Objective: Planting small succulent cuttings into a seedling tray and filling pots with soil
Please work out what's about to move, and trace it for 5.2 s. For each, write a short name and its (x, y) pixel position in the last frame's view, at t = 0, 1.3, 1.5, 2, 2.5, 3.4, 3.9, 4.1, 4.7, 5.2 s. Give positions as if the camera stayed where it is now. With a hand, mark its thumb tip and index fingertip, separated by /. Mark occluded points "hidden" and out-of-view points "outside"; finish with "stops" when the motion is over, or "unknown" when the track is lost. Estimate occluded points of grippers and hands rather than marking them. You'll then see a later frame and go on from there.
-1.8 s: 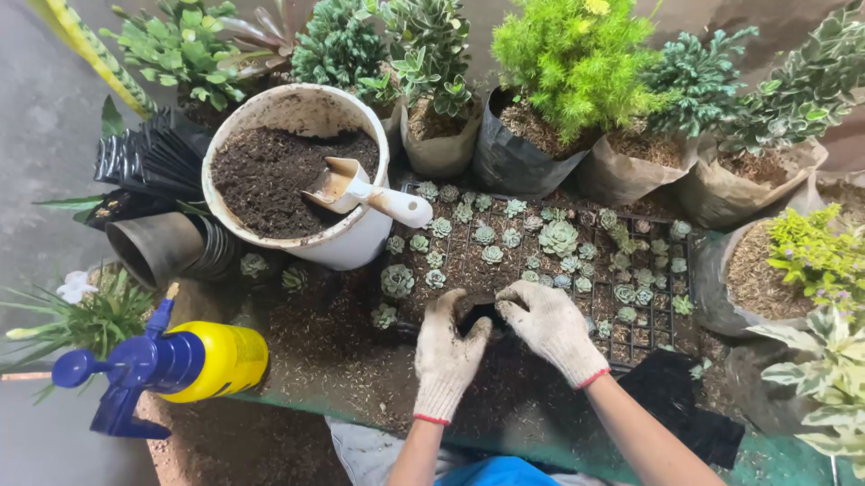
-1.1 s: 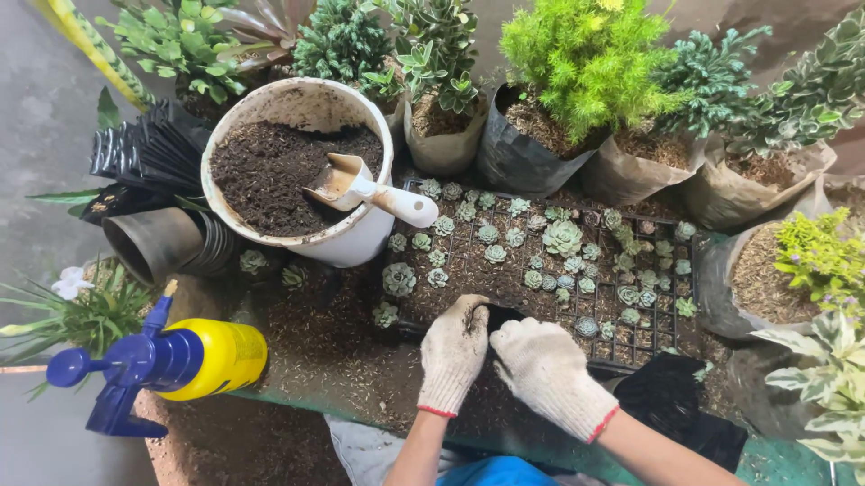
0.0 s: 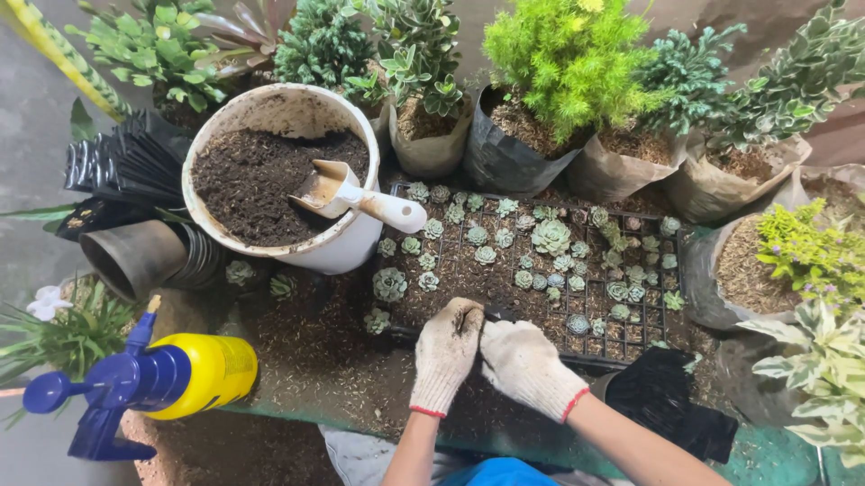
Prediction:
small black plastic planting bag: (492, 321) (486, 319) (488, 308) (493, 301) (497, 305) (490, 312) (498, 303) (494, 298) (492, 305) (492, 308)
left hand: (475, 314)/(479, 312) (467, 299)/(471, 295) (468, 297)/(467, 292) (473, 298)/(481, 296) (474, 304)/(482, 297) (468, 302)/(473, 294) (501, 311)/(486, 298) (488, 302)/(482, 299) (491, 321)/(474, 301) (499, 318)/(480, 307)
right hand: (481, 363)/(484, 336) (505, 353)/(507, 337) (504, 341)/(500, 325) (481, 355)/(484, 322) (486, 342)/(489, 339) (493, 349)/(496, 333) (504, 311)/(511, 304) (503, 311)/(504, 306) (505, 316)/(507, 311) (506, 323)/(506, 311)

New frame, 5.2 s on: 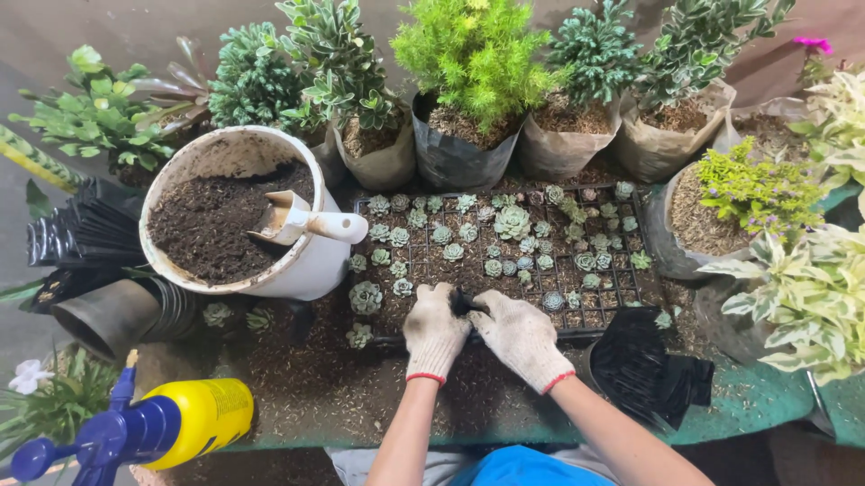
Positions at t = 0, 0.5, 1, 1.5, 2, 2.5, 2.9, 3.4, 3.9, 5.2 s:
white plastic soil scoop: (297, 221) (297, 221) (297, 221) (297, 221) (297, 221) (297, 221) (297, 221) (297, 221) (297, 221) (210, 227)
left hand: (471, 311)/(453, 305) (462, 314)/(446, 299) (436, 325)/(437, 309) (445, 322)/(452, 309) (445, 303)/(453, 296) (444, 299)/(451, 293) (444, 302)/(449, 294) (441, 313)/(442, 300) (375, 303)/(382, 296) (142, 246)/(121, 232)
right hand: (478, 315)/(476, 303) (478, 312)/(478, 306) (469, 362)/(465, 341) (481, 350)/(479, 351) (475, 346)/(473, 332) (484, 350)/(482, 340) (493, 346)/(490, 344) (476, 312)/(479, 291) (451, 263)/(449, 249) (250, 206)/(245, 206)

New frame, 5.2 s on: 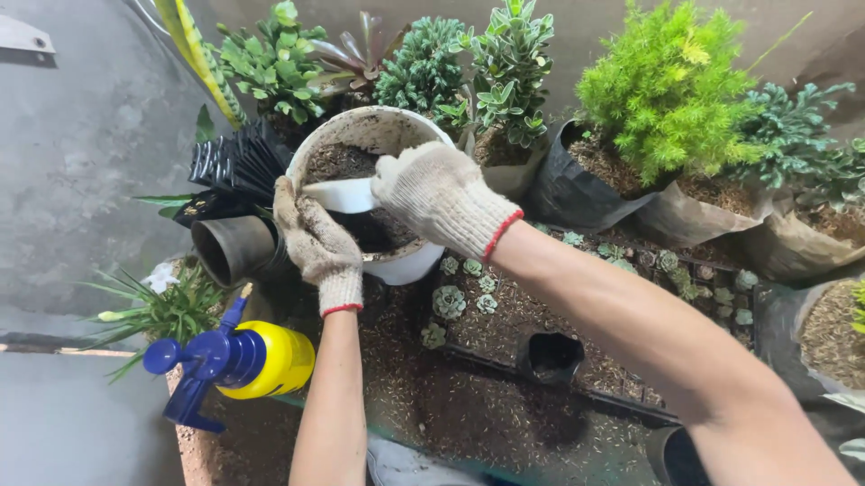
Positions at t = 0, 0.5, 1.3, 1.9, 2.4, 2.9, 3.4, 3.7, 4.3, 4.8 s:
white plastic soil scoop: (357, 196) (388, 149) (428, 183) (421, 159) (377, 184) (430, 151) (414, 212) (390, 232) (429, 229) (468, 244)
left hand: (295, 195)/(279, 176) (306, 201)/(287, 181) (337, 202)/(317, 178) (324, 206)/(296, 188) (320, 206)/(286, 187) (349, 201)/(326, 185) (357, 199)/(341, 183) (360, 201)/(344, 178) (347, 194)/(334, 180) (364, 209)/(344, 190)
right hand: (405, 189)/(401, 187) (434, 147)/(432, 150) (478, 211)/(492, 197) (438, 176)/(451, 172) (402, 194)/(397, 185) (461, 182)/(466, 175) (446, 241)/(468, 227) (402, 248)/(413, 256) (457, 259)/(452, 237) (502, 283)/(492, 265)

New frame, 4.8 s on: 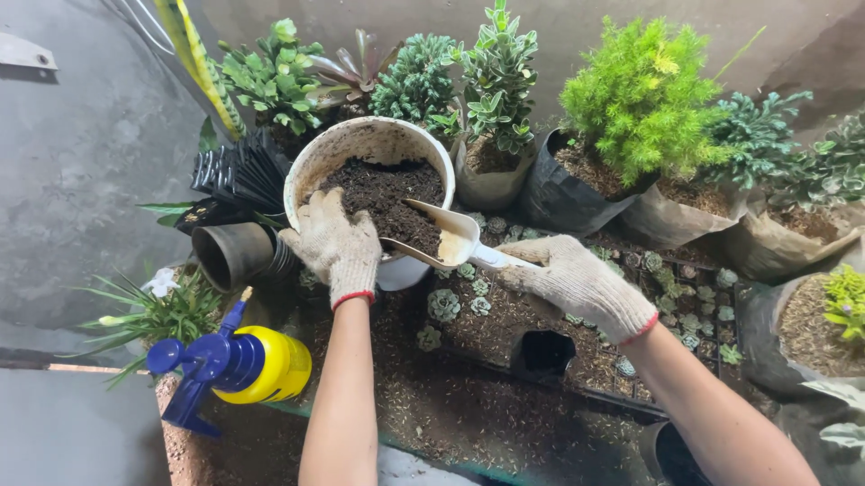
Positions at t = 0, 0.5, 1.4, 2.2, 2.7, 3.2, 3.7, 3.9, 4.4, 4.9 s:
white plastic soil scoop: (461, 243) (509, 278) (633, 375) (613, 368) (614, 358) (613, 360) (630, 360) (634, 350) (495, 207) (414, 165)
left hand: (360, 213)/(341, 196) (366, 212)/(342, 193) (530, 347)/(520, 324) (529, 350)/(530, 330) (530, 346)/(532, 327) (592, 373)/(534, 300) (541, 355)/(526, 298) (525, 334)/(515, 297) (380, 249)/(358, 213) (354, 204)/(331, 187)
right hand: (494, 276)/(484, 261) (547, 317)/(535, 292) (688, 397)/(668, 386) (670, 393)/(649, 372) (661, 371)/(651, 361) (633, 371)/(656, 371) (660, 365)/(663, 361) (700, 370)/(677, 347) (530, 239)/(528, 209) (441, 176)/(444, 174)

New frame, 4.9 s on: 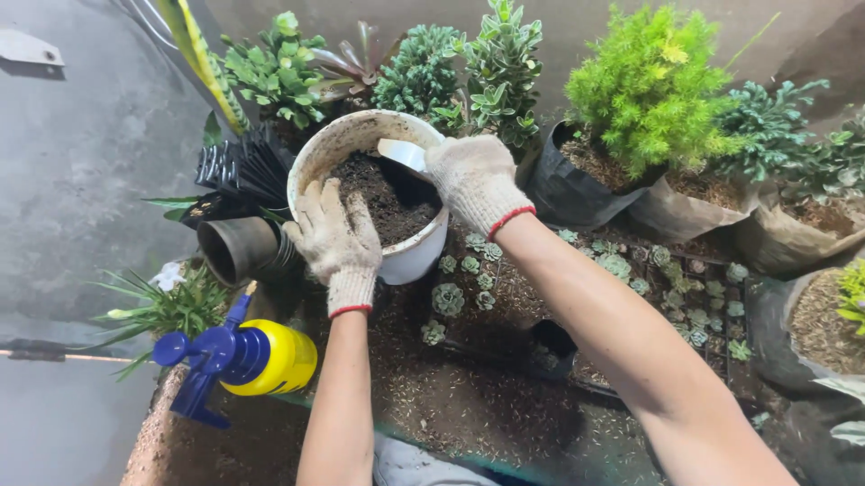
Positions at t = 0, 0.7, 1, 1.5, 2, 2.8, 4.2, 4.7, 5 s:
white plastic soil scoop: (418, 159) (403, 216) (420, 217) (479, 236) (567, 294) (638, 365) (622, 354) (641, 359) (648, 353)
left hand: (357, 199)/(335, 182) (358, 197)/(338, 181) (352, 197)/(331, 179) (359, 213)/(338, 187) (385, 269)/(356, 240) (533, 345)/(532, 321) (583, 362)/(533, 299) (556, 355)/(524, 300) (524, 335)/(516, 302)
right hand: (445, 171)/(448, 168) (428, 221)/(423, 208) (450, 233)/(446, 210) (513, 268)/(504, 242) (601, 330)/(599, 296) (694, 384)/(677, 366) (657, 374)/(653, 361) (676, 376)/(677, 370) (680, 371)/(680, 360)

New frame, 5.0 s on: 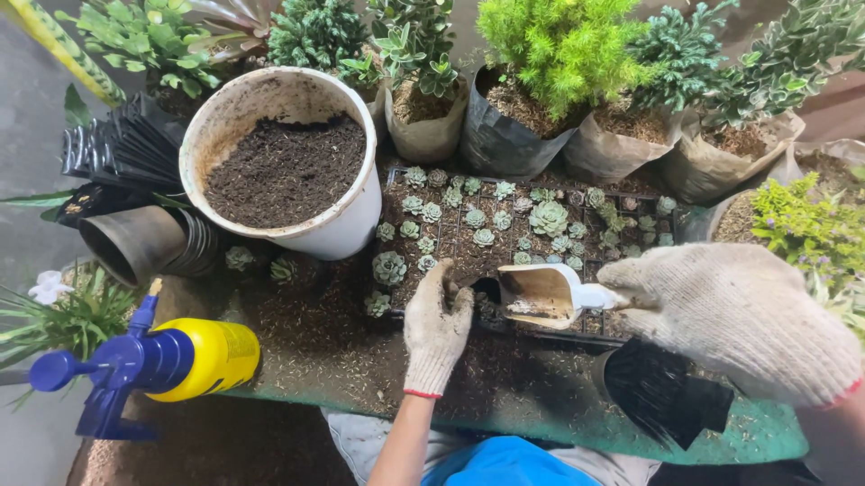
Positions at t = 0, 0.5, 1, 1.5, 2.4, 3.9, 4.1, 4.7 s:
white plastic soil scoop: (568, 296) (545, 300) (537, 276) (365, 125) (308, 179) (401, 206) (422, 211) (570, 288)
left hand: (462, 293)/(450, 261) (464, 294)/(464, 270) (440, 287)/(438, 261) (245, 196)/(227, 174) (279, 167)/(250, 144) (284, 186)/(273, 157) (286, 185)/(276, 159) (336, 259)/(294, 240)
right hand: (595, 310)/(599, 298) (581, 307)/(584, 306) (584, 291)/(571, 258) (421, 153)/(417, 140) (364, 179)/(361, 178) (434, 235)/(434, 208) (457, 243)/(454, 218) (618, 313)/(601, 290)

